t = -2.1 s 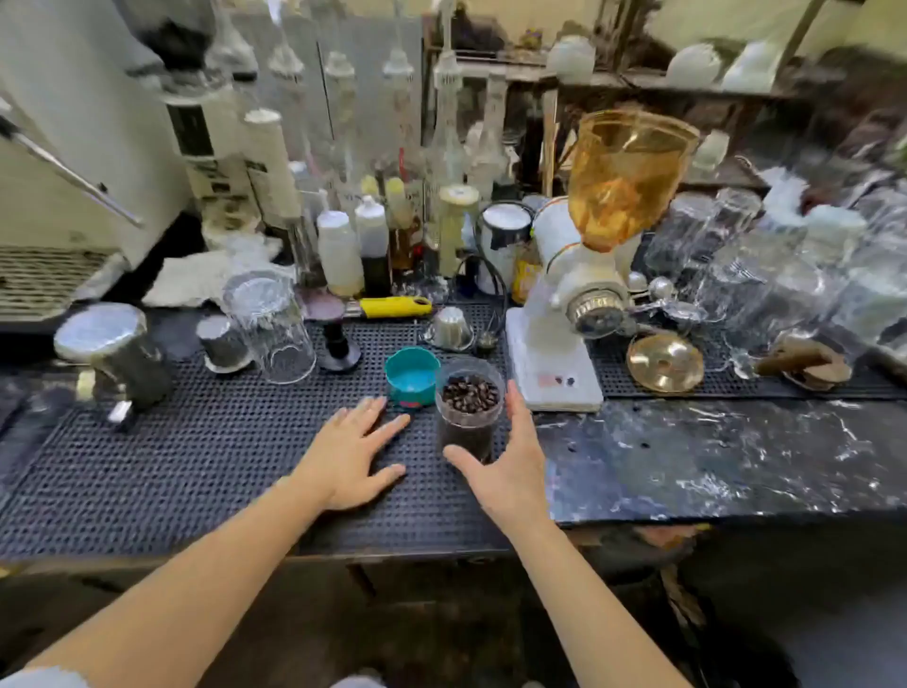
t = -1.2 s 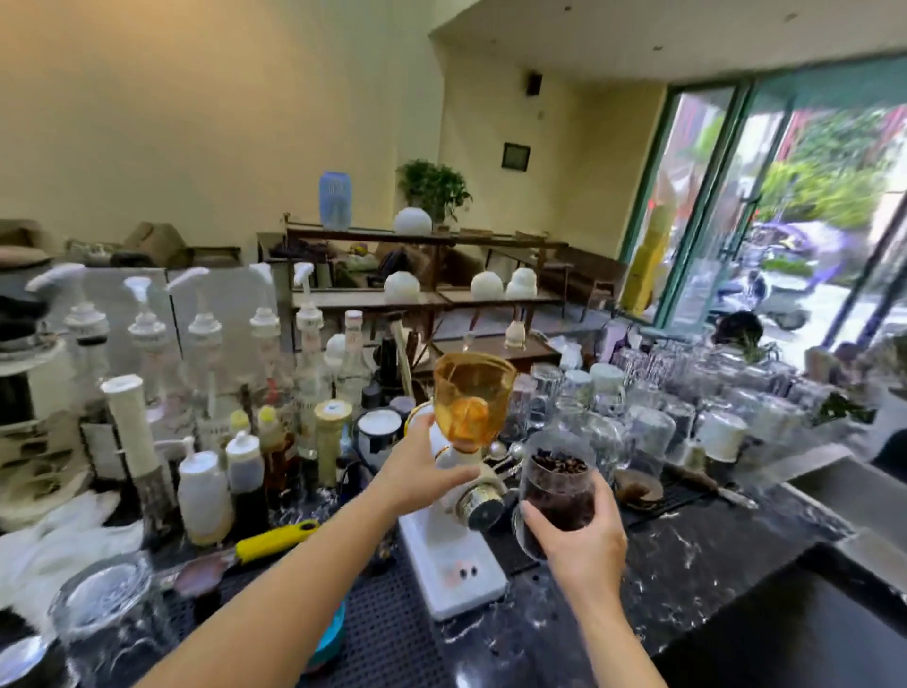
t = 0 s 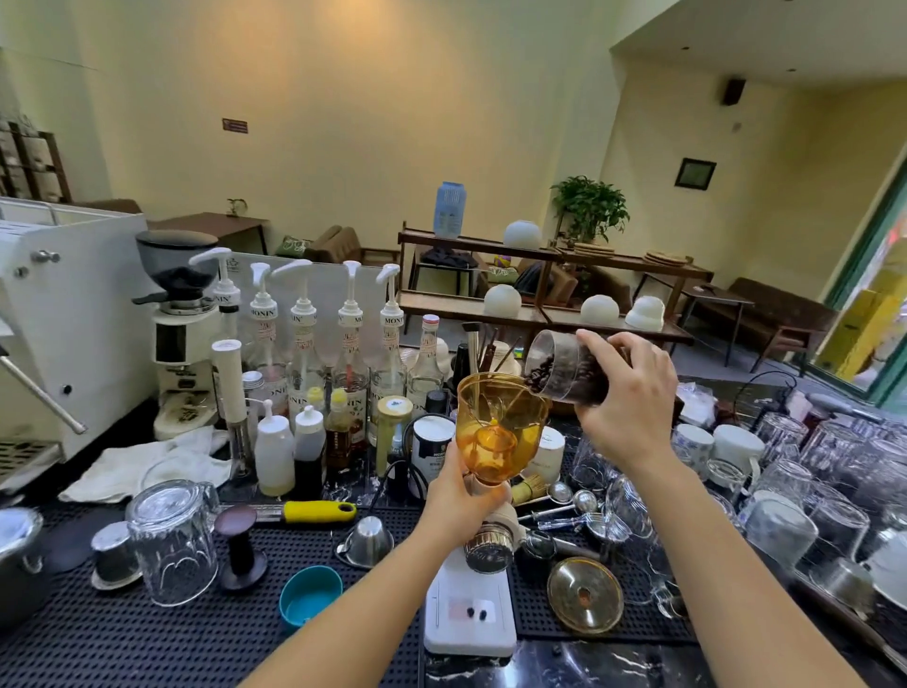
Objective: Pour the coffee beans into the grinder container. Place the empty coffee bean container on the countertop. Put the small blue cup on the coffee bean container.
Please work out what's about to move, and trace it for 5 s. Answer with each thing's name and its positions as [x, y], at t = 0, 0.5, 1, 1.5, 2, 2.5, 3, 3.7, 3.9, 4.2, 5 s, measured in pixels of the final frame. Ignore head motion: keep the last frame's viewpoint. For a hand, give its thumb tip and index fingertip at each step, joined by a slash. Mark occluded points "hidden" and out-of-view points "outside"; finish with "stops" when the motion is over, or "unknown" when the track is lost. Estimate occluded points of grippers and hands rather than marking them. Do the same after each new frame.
clear coffee bean jar: [567, 369] [568, 370] [566, 368] [565, 367] [573, 371] [595, 428] [407, 523] [327, 458] [338, 454] [340, 456] [308, 454]
left hand: [508, 489]/[480, 438] [510, 488]/[478, 436] [510, 490]/[478, 437] [510, 489]/[478, 438] [510, 488]/[481, 438] [499, 491]/[478, 447] [267, 620]/[282, 596] [212, 672]/[238, 616] [214, 671]/[241, 608] [215, 669]/[242, 606] [308, 618]/[300, 569]
right hand: [582, 397]/[585, 334] [587, 399]/[582, 334] [587, 397]/[579, 334] [590, 397]/[577, 331] [584, 405]/[590, 336] [562, 442]/[594, 392] [417, 531]/[483, 477] [314, 457]/[368, 440] [323, 458]/[370, 443] [326, 461]/[368, 445] [339, 641]/[375, 602]

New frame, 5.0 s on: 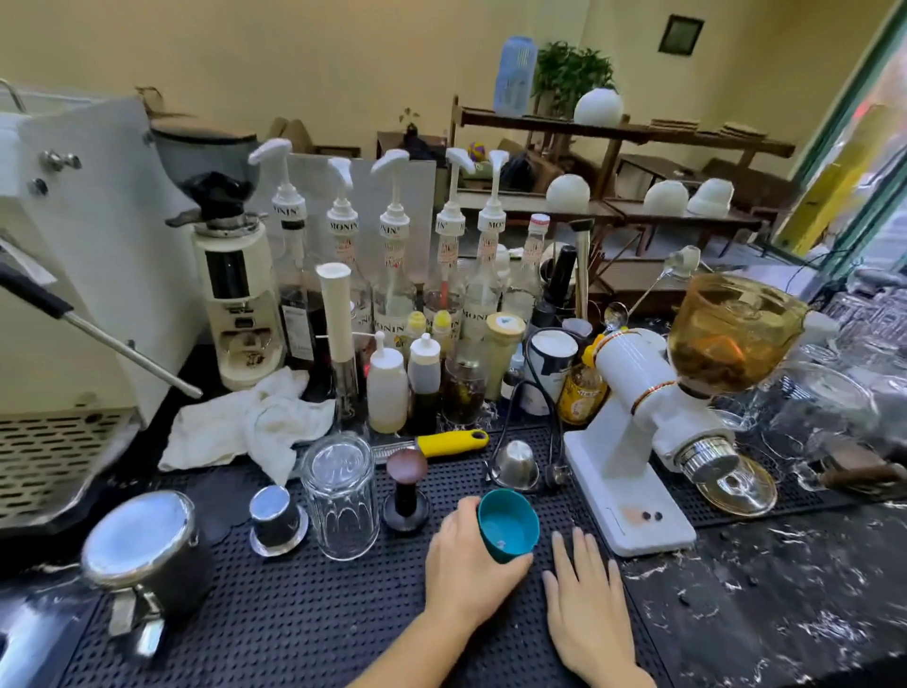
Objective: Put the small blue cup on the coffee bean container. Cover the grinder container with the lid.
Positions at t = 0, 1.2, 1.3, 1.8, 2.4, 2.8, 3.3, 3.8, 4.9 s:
small blue cup: [506, 525] [469, 347] [471, 348] [468, 358] [471, 363] [472, 346] stops
round amber grinder lid: [740, 487] [740, 487] [740, 487] [740, 487] [740, 487] [740, 487] [740, 487] [740, 487] [837, 324]
left hand: [530, 552]/[489, 506] [475, 371]/[494, 324] [479, 373]/[498, 326] [484, 359]/[498, 329] [476, 368]/[484, 339] [478, 382]/[485, 365] [491, 533]/[472, 506] [514, 580]/[490, 552] [697, 397]/[669, 364]
right hand: [548, 565]/[559, 522] [453, 390]/[479, 364] [452, 390]/[480, 364] [453, 389]/[479, 362] [452, 393]/[477, 376] [492, 409]/[488, 402] [561, 488]/[547, 489] [732, 522]/[722, 536] [862, 318]/[873, 323]

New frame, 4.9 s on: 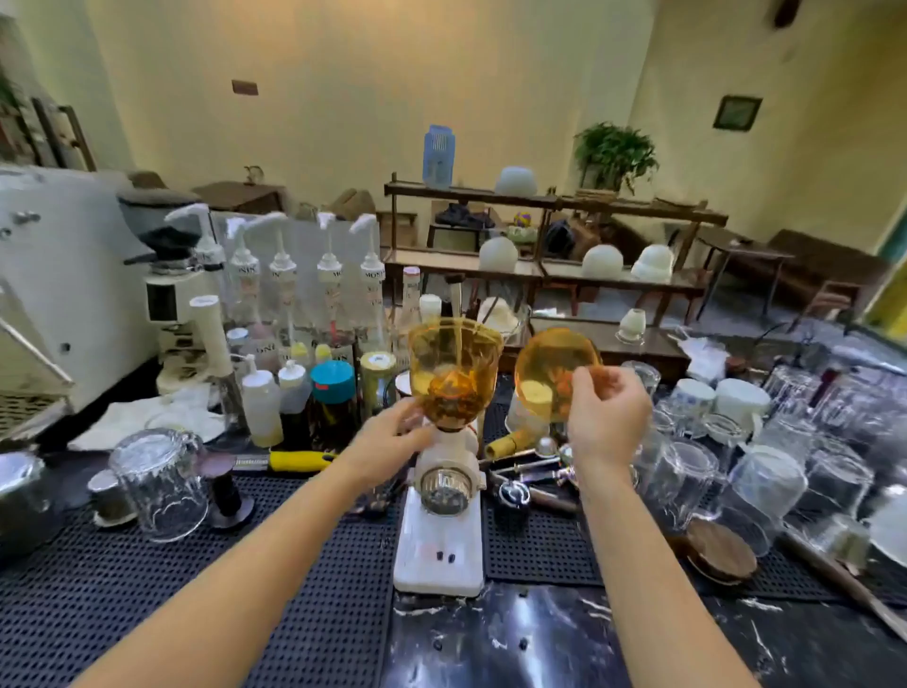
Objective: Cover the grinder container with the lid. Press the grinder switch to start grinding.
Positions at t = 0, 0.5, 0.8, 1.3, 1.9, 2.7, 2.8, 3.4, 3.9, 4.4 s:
round amber grinder lid: [557, 373] [439, 339] [438, 334] [439, 331] [439, 325] [444, 336] [445, 335] [456, 340] stops
left hand: [437, 431]/[437, 400] [471, 454]/[444, 401] [472, 453]/[444, 399] [474, 454]/[445, 398] [471, 453]/[446, 406] [473, 454]/[447, 410] [472, 455]/[448, 410] [368, 512]/[371, 515] [444, 635]/[448, 630] [411, 560]/[426, 562]
right hand: [579, 370]/[580, 374] [447, 353]/[464, 351] [429, 330]/[447, 309] [417, 355]/[427, 317] [412, 330]/[412, 300] [418, 342]/[427, 321] [417, 344]/[427, 322] [551, 486]/[539, 476] [522, 636]/[524, 653] [537, 593]/[524, 583]

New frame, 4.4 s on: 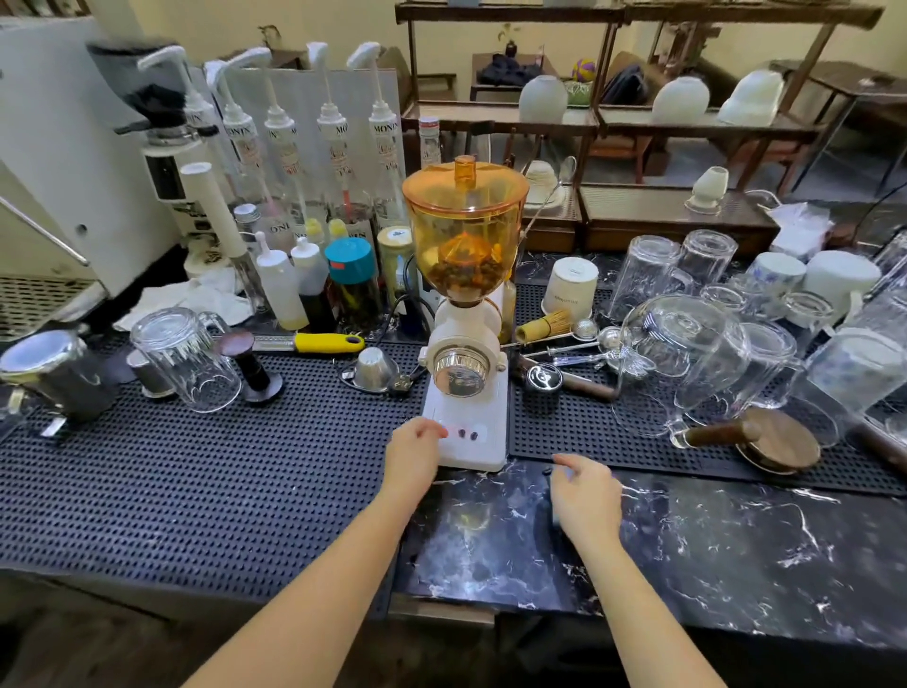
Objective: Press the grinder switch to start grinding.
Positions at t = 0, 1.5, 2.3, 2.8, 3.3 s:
left hand: [431, 437]/[446, 439] [471, 420]/[465, 409] [442, 407]/[441, 420] outside outside
right hand: [560, 472]/[548, 462] [603, 463]/[596, 486] [613, 488]/[602, 512] outside outside

